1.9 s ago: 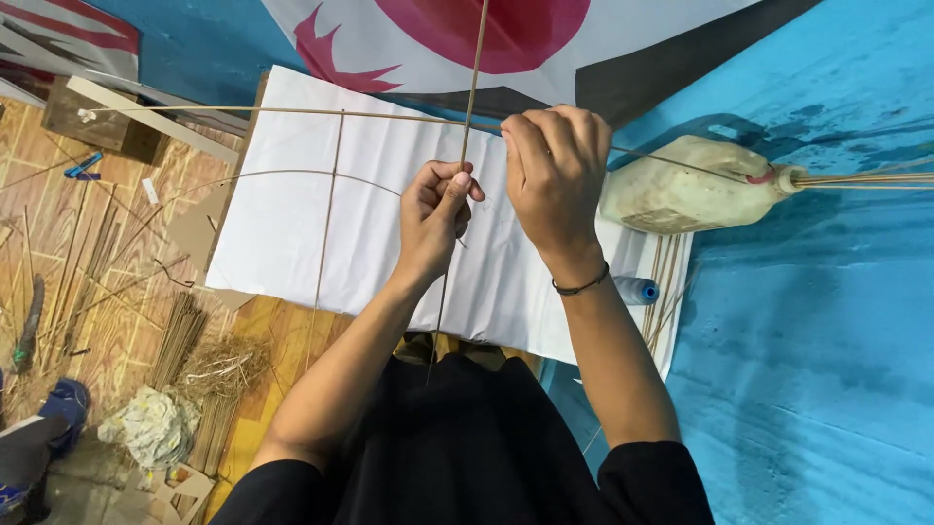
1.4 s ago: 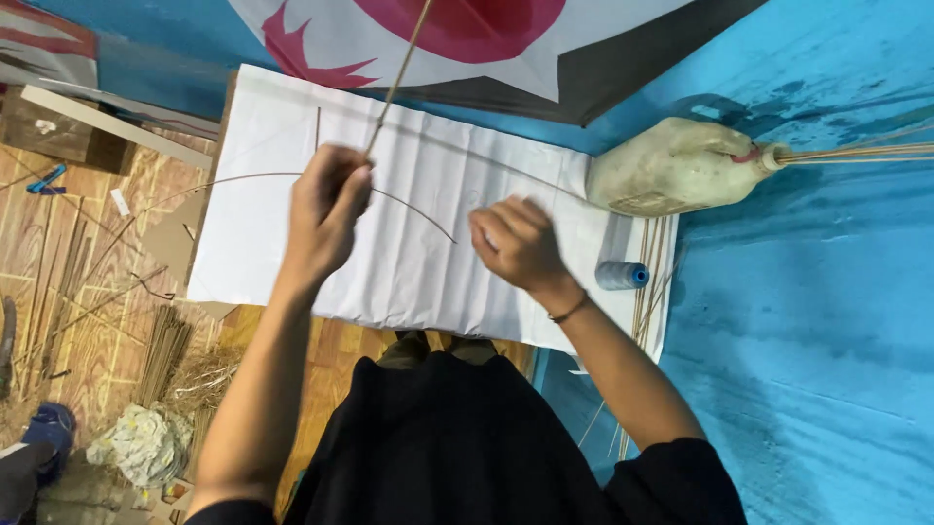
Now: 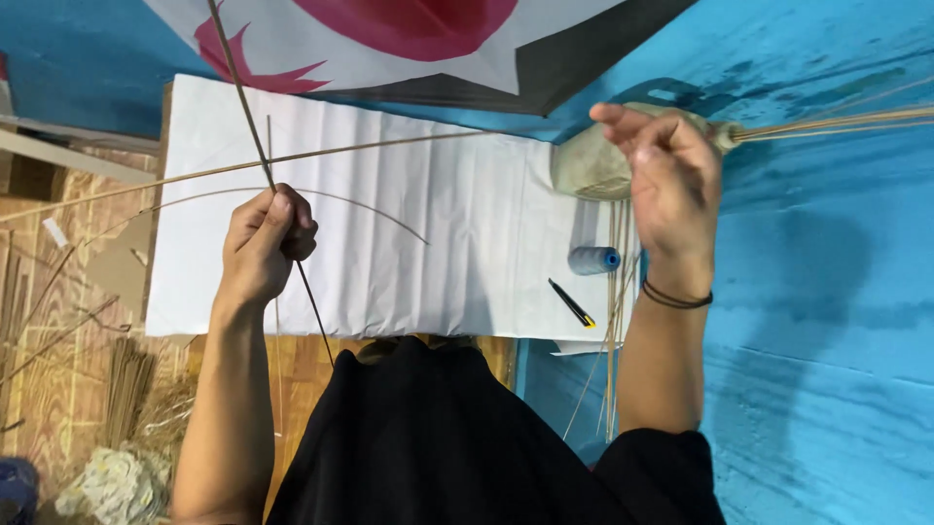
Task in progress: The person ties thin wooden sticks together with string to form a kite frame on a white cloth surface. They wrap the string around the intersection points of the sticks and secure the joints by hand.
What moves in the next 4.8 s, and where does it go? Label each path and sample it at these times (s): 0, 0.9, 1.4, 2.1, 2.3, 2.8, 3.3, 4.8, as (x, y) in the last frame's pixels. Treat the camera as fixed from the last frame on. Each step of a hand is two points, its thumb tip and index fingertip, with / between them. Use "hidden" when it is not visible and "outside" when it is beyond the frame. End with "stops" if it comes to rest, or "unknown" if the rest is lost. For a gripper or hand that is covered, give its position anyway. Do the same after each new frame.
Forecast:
cross-shaped kite frame of thin sticks: (266, 162) (272, 127) (354, 120) (335, 125) (323, 124) (210, 192) (226, 186) (272, 161)
thin pale string: (472, 206) (522, 185) hidden hidden hidden (565, 223) (544, 239) (579, 243)
left hand: (281, 195)/(305, 224) (502, 191)/(520, 160) (533, 243)/(529, 193) (513, 209)/(514, 206) (505, 208)/(506, 206) (476, 202)/(460, 172) (494, 235)/(491, 213) (556, 252)/(554, 250)
right hand: (642, 151)/(639, 157) (522, 198)/(526, 206) (576, 201)/(578, 207) (539, 194)/(534, 205) (534, 192)/(523, 189) (561, 224)/(566, 219) (560, 225)/(556, 228) (594, 241)/(589, 241)

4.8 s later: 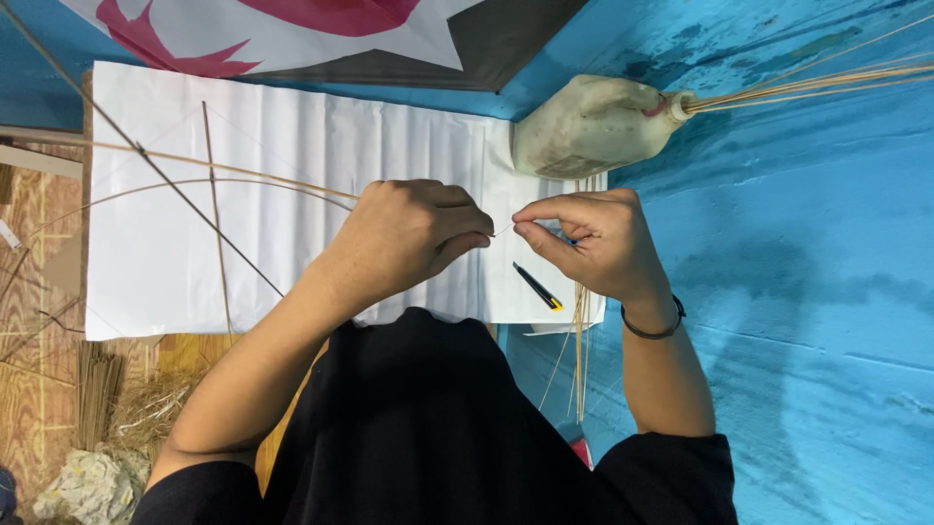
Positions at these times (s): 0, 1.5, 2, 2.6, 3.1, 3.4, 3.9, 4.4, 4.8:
cross-shaped kite frame of thin sticks: (140, 150) (96, 163) (97, 149) (110, 163) (94, 168) (105, 153) (107, 158) (89, 162) (97, 158)
thin pale string: (506, 227) (466, 232) (469, 230) (468, 238) (464, 242) (479, 229) (471, 220) (463, 219) (458, 221)
left hand: (485, 237)/(482, 235) (455, 210)/(448, 219) (459, 227)/(451, 231) (461, 234)/(455, 237) (455, 227)/(450, 233) (460, 236)/(458, 247) (452, 226)/(455, 230) (442, 217)/(445, 221) (440, 222)/(445, 226)
right hand: (521, 224)/(517, 225) (467, 239)/(465, 244) (469, 235)/(469, 237) (469, 229)/(470, 241) (467, 245)/(467, 251) (482, 221)/(482, 228) (471, 214)/(469, 216) (456, 219)/(457, 224) (461, 217)/(459, 222)

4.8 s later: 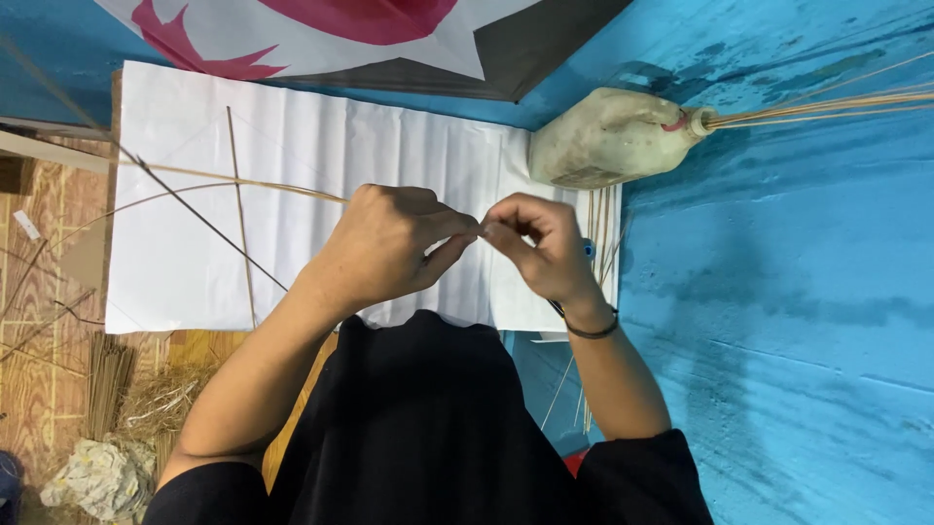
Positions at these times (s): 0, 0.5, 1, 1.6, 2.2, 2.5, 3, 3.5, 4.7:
cross-shaped kite frame of thin sticks: (140, 162) (126, 171) (111, 171) (116, 210) (128, 209) (140, 203) (156, 188) (153, 194) (145, 190)
thin pale string: (480, 230) (472, 232) (470, 228) (465, 207) (476, 191) (482, 183) (492, 169) hidden (469, 202)
left hand: (463, 231)/(467, 235) (458, 226)/(463, 230) (453, 226)/(458, 230) (444, 189)/(455, 191) (450, 193)/(458, 197) (451, 181)/(454, 178) (458, 171)/(457, 167) (456, 184)/(458, 183) (459, 192)/(457, 182)
right hand: (483, 227)/(480, 232) (470, 234)/(469, 239) (464, 229)/(464, 237) (470, 215)/(464, 222) (519, 238)/(511, 241) (505, 229)/(503, 231) (506, 172)/(509, 170) (486, 213)/(465, 164) (478, 204)/(468, 207)

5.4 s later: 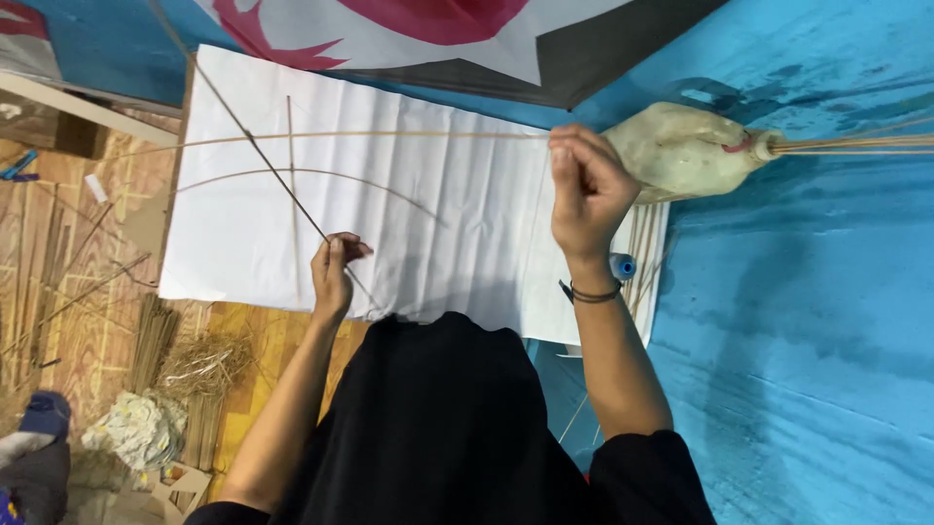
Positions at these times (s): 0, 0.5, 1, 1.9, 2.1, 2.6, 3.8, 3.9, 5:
cross-shaped kite frame of thin sticks: (250, 137) (288, 74) (318, 249) (380, 238) (383, 243) (411, 227) (426, 202) stops
thin pale string: (552, 139) (620, 44) (548, 216) (585, 272) (586, 267) (609, 286) (572, 313) (570, 313) (578, 311)
left hand: (333, 238)/(355, 237) (363, 187)/(389, 186) (237, 227)/(256, 209) (314, 238)/(349, 226) (475, 278)/(455, 271) (589, 281)/(594, 284) (554, 298)/(555, 310) (557, 300)/(555, 309) (563, 289)/(562, 297)
right hand: (555, 143)/(548, 141) (615, 63)/(603, 60) (555, 214)/(547, 215) (591, 269)/(585, 273) (591, 262)/(585, 269) (624, 290)/(617, 291) (596, 325)/(594, 314) (594, 327)/(592, 316) (592, 324)/(586, 315)

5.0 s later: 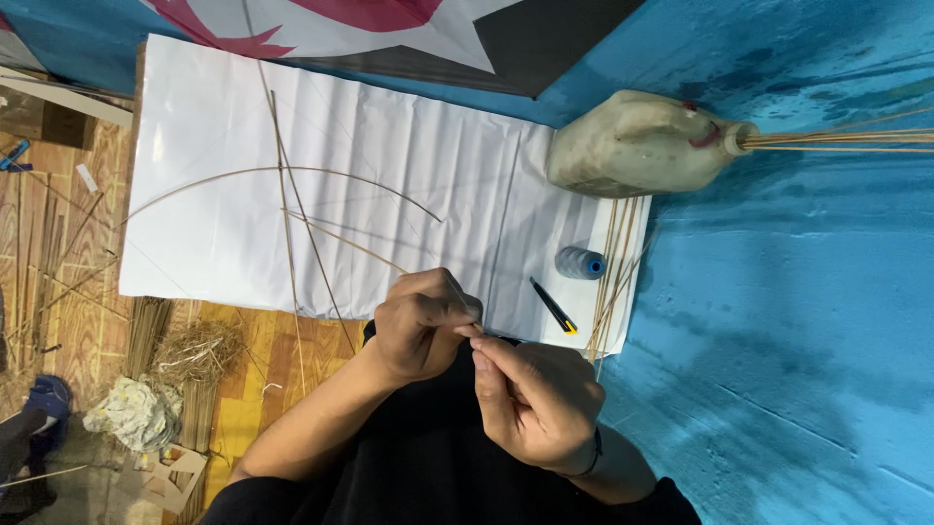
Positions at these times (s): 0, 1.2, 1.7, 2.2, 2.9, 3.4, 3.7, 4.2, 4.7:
cross-shaped kite frame of thin sticks: (305, 220) (240, 227) (232, 221) (229, 215) (119, 252) (87, 260) (119, 243) (132, 238) (154, 249)
thin pale string: (476, 334) (523, 316) (517, 313) (514, 309) (498, 266) (495, 264) (498, 266) (500, 272) (510, 272)
left hand: (467, 308)/(465, 316) (517, 306)/(486, 319) (512, 305)/(482, 316) (508, 300)/(478, 311) (493, 254)/(479, 259) (491, 249)/(494, 241) (495, 265)/(486, 275) (485, 276)/(480, 271) (485, 273)/(471, 277)
right hand: (483, 351)/(479, 341) (536, 320)/(524, 318) (528, 318)/(516, 317) (527, 314)/(514, 314) (505, 276)/(494, 279) (501, 275)/(489, 279) (510, 279)/(498, 279) (514, 266)/(501, 267) (535, 268)/(515, 272)

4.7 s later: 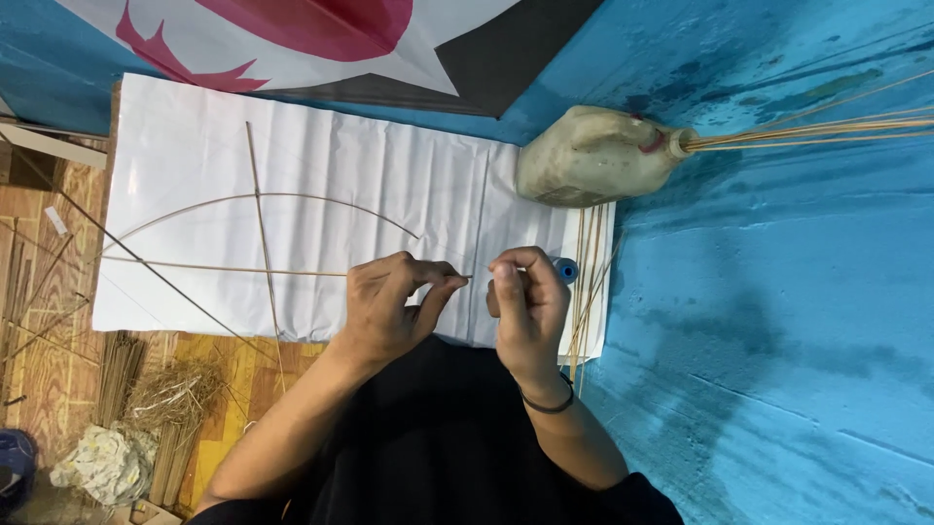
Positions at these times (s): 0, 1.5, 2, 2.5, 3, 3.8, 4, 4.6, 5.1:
cross-shaped kite frame of thin sticks: (142, 261) (236, 257) (231, 265) (194, 273) (181, 260) (236, 213) (241, 213) (353, 165) (306, 172)
thin pale string: (483, 271) (464, 289) (456, 283) (460, 291) (463, 300) (452, 362) (454, 368) (432, 416) hidden
left hand: (460, 273)/(446, 277) (454, 279)/(462, 281) (450, 273)/(452, 268) (453, 274)/(455, 276) (455, 301)/(449, 306) (452, 367)/(442, 344) (438, 353)/(425, 341) (432, 375)/(437, 377) (392, 361)/(397, 360)
right hand: (505, 265)/(488, 272) (503, 297)/(491, 300) (488, 298)/(478, 302) (460, 297)/(455, 299) (467, 302)/(461, 301) (454, 365)/(452, 365) (456, 368)/(453, 370) (434, 419)/(430, 418) (406, 397)/(391, 413)

